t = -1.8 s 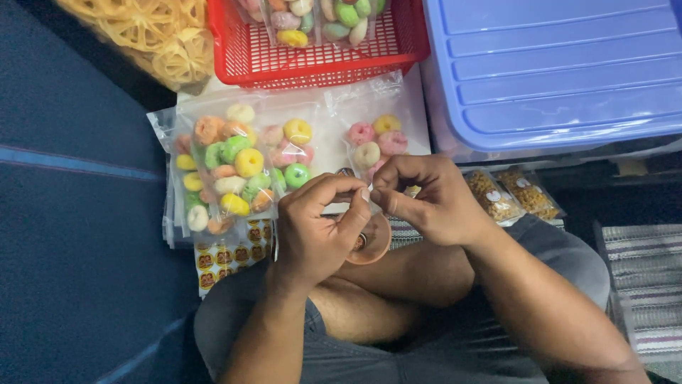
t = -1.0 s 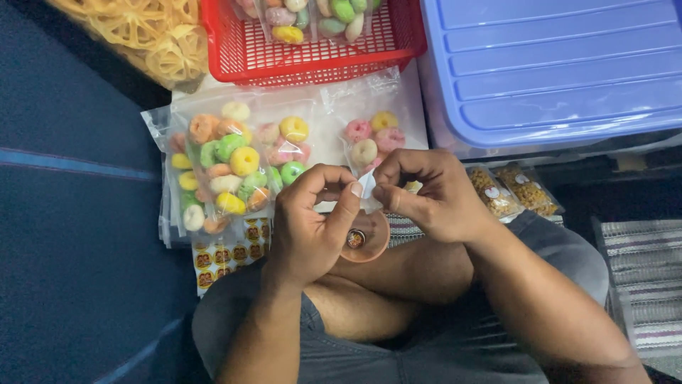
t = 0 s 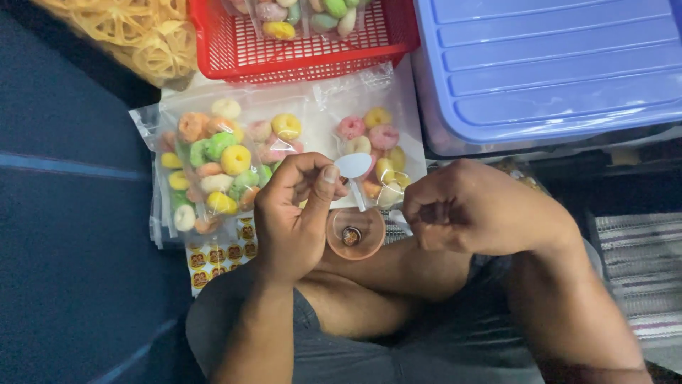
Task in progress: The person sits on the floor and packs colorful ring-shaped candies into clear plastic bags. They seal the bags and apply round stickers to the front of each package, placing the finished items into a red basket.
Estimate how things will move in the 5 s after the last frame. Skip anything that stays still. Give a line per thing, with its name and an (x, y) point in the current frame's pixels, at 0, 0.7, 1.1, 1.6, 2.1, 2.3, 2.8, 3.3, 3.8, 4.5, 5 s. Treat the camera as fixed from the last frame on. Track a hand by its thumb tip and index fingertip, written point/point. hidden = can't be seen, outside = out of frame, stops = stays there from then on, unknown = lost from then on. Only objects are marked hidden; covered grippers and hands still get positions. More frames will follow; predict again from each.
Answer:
round logo sticker: (353, 165) (325, 156) (337, 172) (368, 213) (372, 136) (361, 99) (366, 93) (371, 118) (380, 145) (395, 199) (388, 203)
clear bag of mostly pink and yellow ring candies: (363, 137) (363, 137) (363, 137) (363, 137) (363, 137) (371, 141) (364, 141) (331, 150) (328, 145) (382, 167) (381, 166)
left hand: (331, 173)/(334, 171) (302, 165)/(306, 160) (313, 172)/(321, 172) (359, 202)/(368, 209) (323, 159)/(344, 160) (331, 165)/(336, 144) (330, 169)/(328, 148) (352, 168)/(330, 135) (345, 162)/(313, 126) (400, 224)/(378, 162) (388, 225)/(369, 169)
right hand: (426, 240)/(427, 240) (334, 194)/(343, 192) (355, 176)/(347, 152) (369, 198)/(366, 194) (383, 149)/(381, 134) (362, 175)/(376, 106) (358, 178)/(385, 107) (383, 174)/(381, 142) (394, 147)/(387, 151) (403, 190)/(409, 191) (393, 196)/(405, 197)

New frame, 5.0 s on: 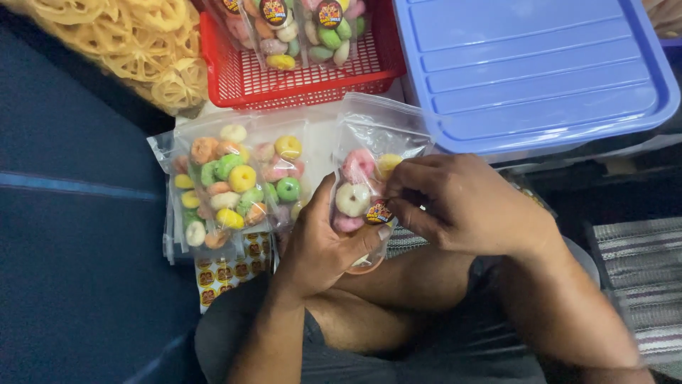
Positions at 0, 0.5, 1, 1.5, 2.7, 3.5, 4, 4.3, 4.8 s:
round logo sticker: (379, 213) (353, 202) (351, 197) (351, 198) (325, 183) (306, 178) (297, 176) (302, 177) (305, 178)
clear bag of mostly pink and yellow ring candies: (370, 179) (342, 168) (343, 166) (343, 168) (309, 160) (286, 152) (279, 152) (288, 150) (291, 151)
left hand: (381, 233)/(363, 183) (370, 232)/(341, 156) (368, 221)/(342, 157) (361, 211)/(345, 174) (334, 191)/(318, 152) (292, 172)/(285, 150) (279, 173)/(273, 150) (308, 181)/(290, 154) (293, 178)/(283, 144)
right hand: (384, 206)/(395, 207) (367, 195)/(371, 197) (369, 192)/(368, 193) (363, 193)/(375, 191) (339, 168)/(345, 148) (324, 155)/(317, 156) (306, 179)/(302, 156) (312, 164)/(309, 151) (308, 170)/(302, 153)

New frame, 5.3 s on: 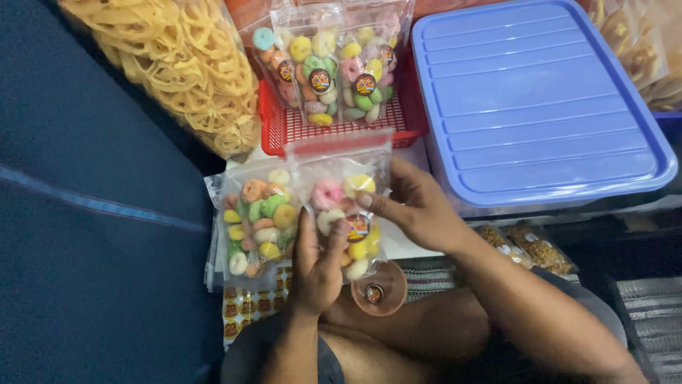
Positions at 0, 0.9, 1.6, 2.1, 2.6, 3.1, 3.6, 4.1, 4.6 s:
round logo sticker: (356, 227) (294, 114) (293, 108) stops
clear bag of mostly pink and yellow ring candies: (342, 203) (288, 93) (294, 96) stops
left hand: (342, 227)/(331, 192) (347, 234)/(340, 213) (349, 230)/(349, 221) (308, 217)/(300, 210) (344, 224)/(337, 217) (364, 227)/(357, 213) (360, 226)/(358, 225) (362, 226)/(362, 224) (362, 226)/(367, 226)
right hand: (351, 195)/(349, 176) (303, 90)/(310, 83) (340, 148)/(342, 136) (375, 222)/(371, 215) (361, 228)/(365, 223) (370, 232)/(372, 224) (376, 233)/(371, 233) stops

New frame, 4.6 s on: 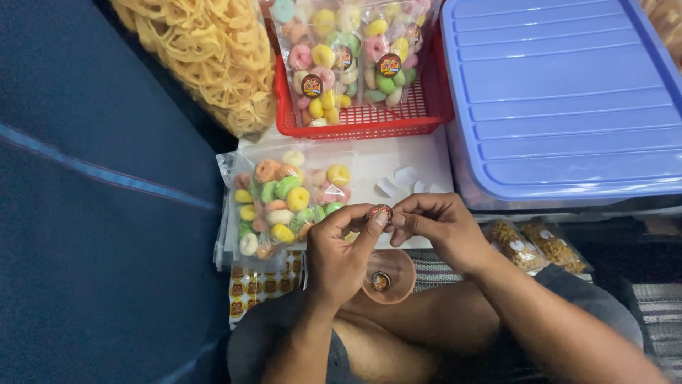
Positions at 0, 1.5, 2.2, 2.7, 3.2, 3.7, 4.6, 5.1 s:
round logo sticker: (380, 215) (396, 229) (398, 229) (387, 226) (384, 227) (385, 225) (390, 210) (393, 217)
left hand: (381, 213)/(385, 213) (389, 226)/(396, 224) (396, 228)/(401, 226) (385, 222)/(387, 217) (385, 224)/(386, 218) (389, 223)/(388, 216) (397, 217)/(393, 213) (390, 215)/(393, 213)
right hand: (393, 219)/(386, 219) (389, 240)/(390, 239) (392, 239)/(394, 238) (398, 230)/(391, 229) (397, 230)/(391, 229) (398, 225)/(391, 228) stops

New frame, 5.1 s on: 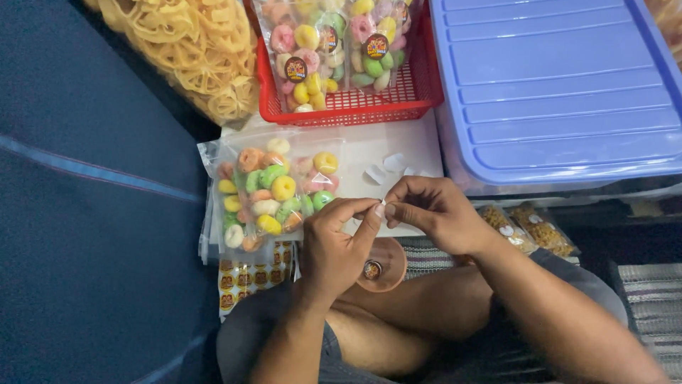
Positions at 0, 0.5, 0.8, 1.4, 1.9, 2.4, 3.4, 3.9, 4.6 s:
round logo sticker: (380, 205) (379, 203) (376, 203) (354, 186) (359, 187) (385, 206) (386, 205) (383, 200) (378, 193)
white sticker backing paper: (384, 203) (382, 202) (381, 200) (392, 178) hidden hidden hidden hidden hidden
left hand: (378, 202)/(381, 201) (375, 202)/(378, 202) (373, 202)/(375, 206) (339, 192)/(343, 195) (342, 193)/(344, 192) (369, 205)/(379, 215) (381, 202)/(388, 219) (376, 204)/(364, 196) (355, 200)/(351, 192)
right hand: (383, 211)/(382, 213) (380, 208)/(380, 211) (384, 205)/(383, 209) (398, 184)/(395, 190) (386, 195)/(391, 194) (391, 195)/(377, 180) (391, 198)/(390, 200) (392, 196)/(392, 198) (390, 190)/(387, 189)

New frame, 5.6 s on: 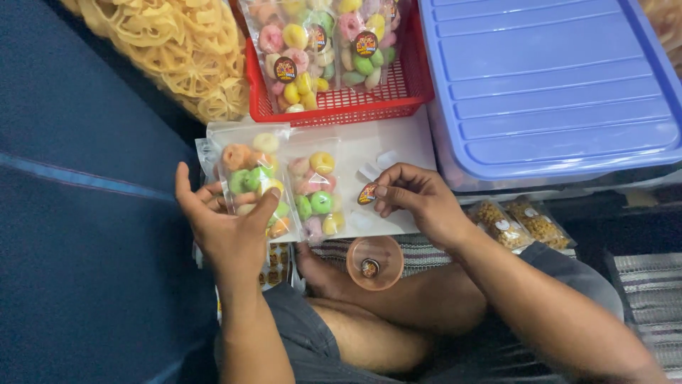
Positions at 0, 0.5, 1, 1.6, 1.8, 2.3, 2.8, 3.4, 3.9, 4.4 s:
round logo sticker: (368, 193) (369, 193) (384, 187) (394, 195) (395, 197) (384, 202) stops
clear bag of mostly orange and green ring candies: (256, 179) (233, 171) (282, 168) (344, 182) (359, 185) (357, 181) (356, 178) (352, 175) stops
left hand: (273, 197)/(181, 163) (261, 185)/(195, 164) (324, 207)/(265, 165) (371, 215)/(333, 165) (382, 223)/(337, 161) (380, 225)/(333, 165) (382, 229)/(341, 170) (336, 215)/(313, 174) (349, 221)/(320, 180) (343, 220)/(316, 177)
right hand: (376, 192)/(377, 192) (377, 191)/(377, 192) (394, 182)/(393, 182) (401, 189)/(402, 184) (404, 193)/(406, 182) (395, 201)/(404, 177) (393, 201)/(401, 183) stops

